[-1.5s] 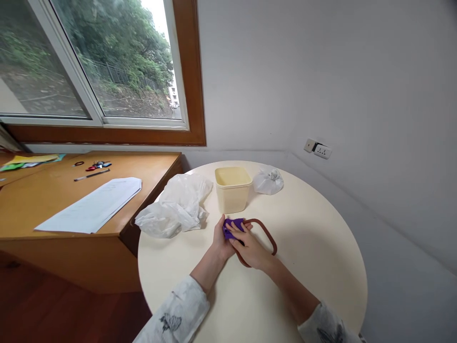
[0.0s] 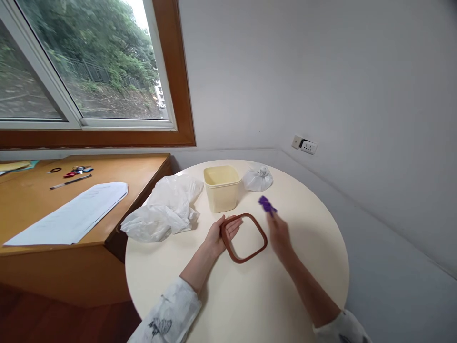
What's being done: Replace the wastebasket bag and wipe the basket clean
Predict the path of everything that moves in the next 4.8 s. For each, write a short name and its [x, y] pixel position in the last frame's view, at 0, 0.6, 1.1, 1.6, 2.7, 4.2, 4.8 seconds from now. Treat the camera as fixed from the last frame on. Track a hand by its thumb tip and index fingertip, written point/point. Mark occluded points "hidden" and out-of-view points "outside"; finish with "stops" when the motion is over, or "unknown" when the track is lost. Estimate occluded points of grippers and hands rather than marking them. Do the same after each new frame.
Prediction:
purple cloth: [267, 205] [241, 216] [256, 232] [243, 260] [293, 215] [299, 215] [299, 215]
brown wastebasket rim ring: [244, 238] [242, 238] [241, 236] [242, 230] [247, 229] [285, 216] [297, 213]
left hand: [227, 216]/[235, 216] [232, 225]/[234, 216] [231, 229]/[230, 214] [228, 226]/[227, 212] [227, 224]/[227, 213] [233, 221]/[234, 213] [234, 224]/[236, 220]
right hand: [266, 216]/[260, 210] [246, 222]/[241, 213] [261, 241]/[256, 230] [248, 259]/[241, 253] [297, 226]/[290, 221] [295, 232]/[292, 229] [308, 228]/[303, 222]

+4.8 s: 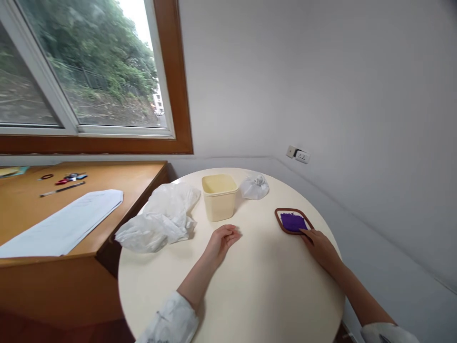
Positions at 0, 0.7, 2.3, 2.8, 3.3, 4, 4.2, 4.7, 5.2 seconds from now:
brown wastebasket rim ring: [293, 221] [293, 220] [318, 234] stops
large white plastic bag: [160, 217] [160, 218] [231, 223] [242, 196] [249, 176] [239, 178] [232, 181] [219, 188] [222, 194]
small cream wastebasket: [219, 196] [219, 196] [219, 196] [219, 202] [224, 226] [227, 238] stops
left hand: [232, 233]/[234, 228] [188, 243]/[183, 216] [204, 168]/[207, 166] [211, 205]/[209, 197] [210, 224]/[209, 221] [228, 219]/[226, 225] [233, 221]/[228, 230] [224, 229]/[215, 240] [211, 205]/[207, 182]
right hand: [304, 236]/[299, 230] [304, 237]/[300, 229] [243, 191]/[244, 184] unknown

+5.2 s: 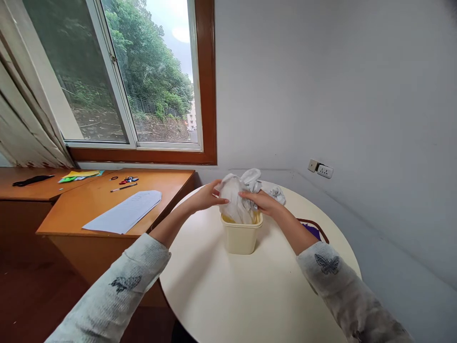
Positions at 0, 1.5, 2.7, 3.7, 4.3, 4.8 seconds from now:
large white plastic bag: [239, 197] [243, 229] [239, 241] [240, 243] [243, 248] [249, 254]
small cream wastebasket: [241, 232] [241, 232] [241, 232] [243, 228] [258, 233] [258, 233]
left hand: [229, 201]/[228, 185] [207, 219]/[208, 216] [222, 227]/[219, 227] [216, 208]/[224, 207] [241, 245]/[236, 249] [248, 248]/[247, 255]
right hand: [239, 194]/[237, 189] [282, 226]/[281, 203] [261, 216]/[258, 218] unknown

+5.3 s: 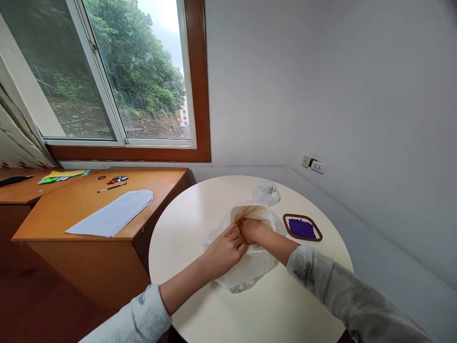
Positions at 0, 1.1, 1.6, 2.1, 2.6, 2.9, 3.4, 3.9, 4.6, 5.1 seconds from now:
large white plastic bag: [246, 252] [249, 251] [250, 253] [246, 250] [246, 248] [248, 248] [246, 247] [241, 244] [231, 239] [234, 236]
small cream wastebasket: [249, 238] [249, 238] [249, 238] [249, 238] [249, 238] [249, 238] [249, 238] [238, 228] [242, 214] [239, 209]
left hand: [242, 245]/[238, 253] [244, 242]/[244, 246] [247, 244]/[243, 251] [245, 244]/[239, 249] [245, 243]/[238, 243] [244, 243]/[236, 244] [241, 242]/[234, 246] [238, 234]/[230, 236] [240, 227]/[240, 214] [237, 226]/[210, 199]

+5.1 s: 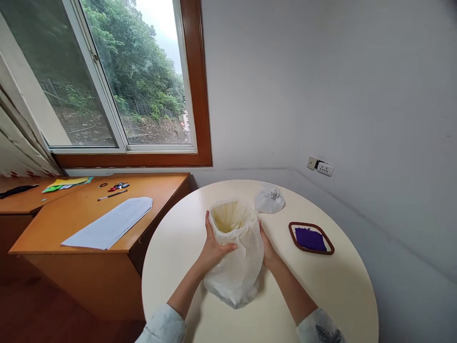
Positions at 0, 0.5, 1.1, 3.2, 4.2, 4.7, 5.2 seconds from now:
large white plastic bag: [234, 254] [240, 267] [239, 272] [240, 241] [239, 235] stops
small cream wastebasket: [233, 238] [238, 247] [240, 256] [238, 227] stops
left hand: [237, 243]/[207, 211] [239, 262]/[215, 218] [241, 273]/[216, 224] unknown
right hand: [259, 222]/[236, 222] [269, 239]/[248, 229] [280, 219]/[272, 220] [251, 220]/[257, 202] [264, 221]/[261, 222] [256, 230]/[261, 211] [266, 227]/[262, 217]

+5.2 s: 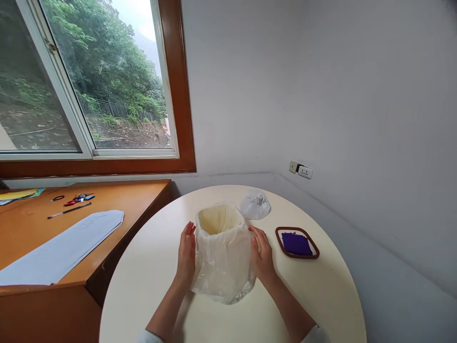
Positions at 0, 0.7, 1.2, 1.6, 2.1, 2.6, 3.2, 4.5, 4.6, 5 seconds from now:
brown wastebasket rim ring: [297, 242] [295, 244] [293, 243] [290, 227] [272, 203] [241, 176] [227, 182] [209, 191] [207, 190] [215, 206]
left hand: [187, 234]/[191, 224] [191, 240]/[189, 246] [189, 238]/[187, 246] [190, 240]/[186, 249] [179, 218]/[173, 228] [178, 192]/[170, 200] [203, 202]/[195, 208] [195, 199]/[198, 190] [193, 198]/[197, 189] [196, 197]/[204, 190]
right hand: [253, 239]/[248, 228] [278, 247]/[279, 241] [280, 243]/[280, 245] [280, 238]/[280, 237] [269, 218]/[269, 216] [241, 196]/[239, 197] [230, 205]/[229, 208] [216, 215]/[208, 216] [215, 218]/[210, 216] [240, 198]/[240, 181]

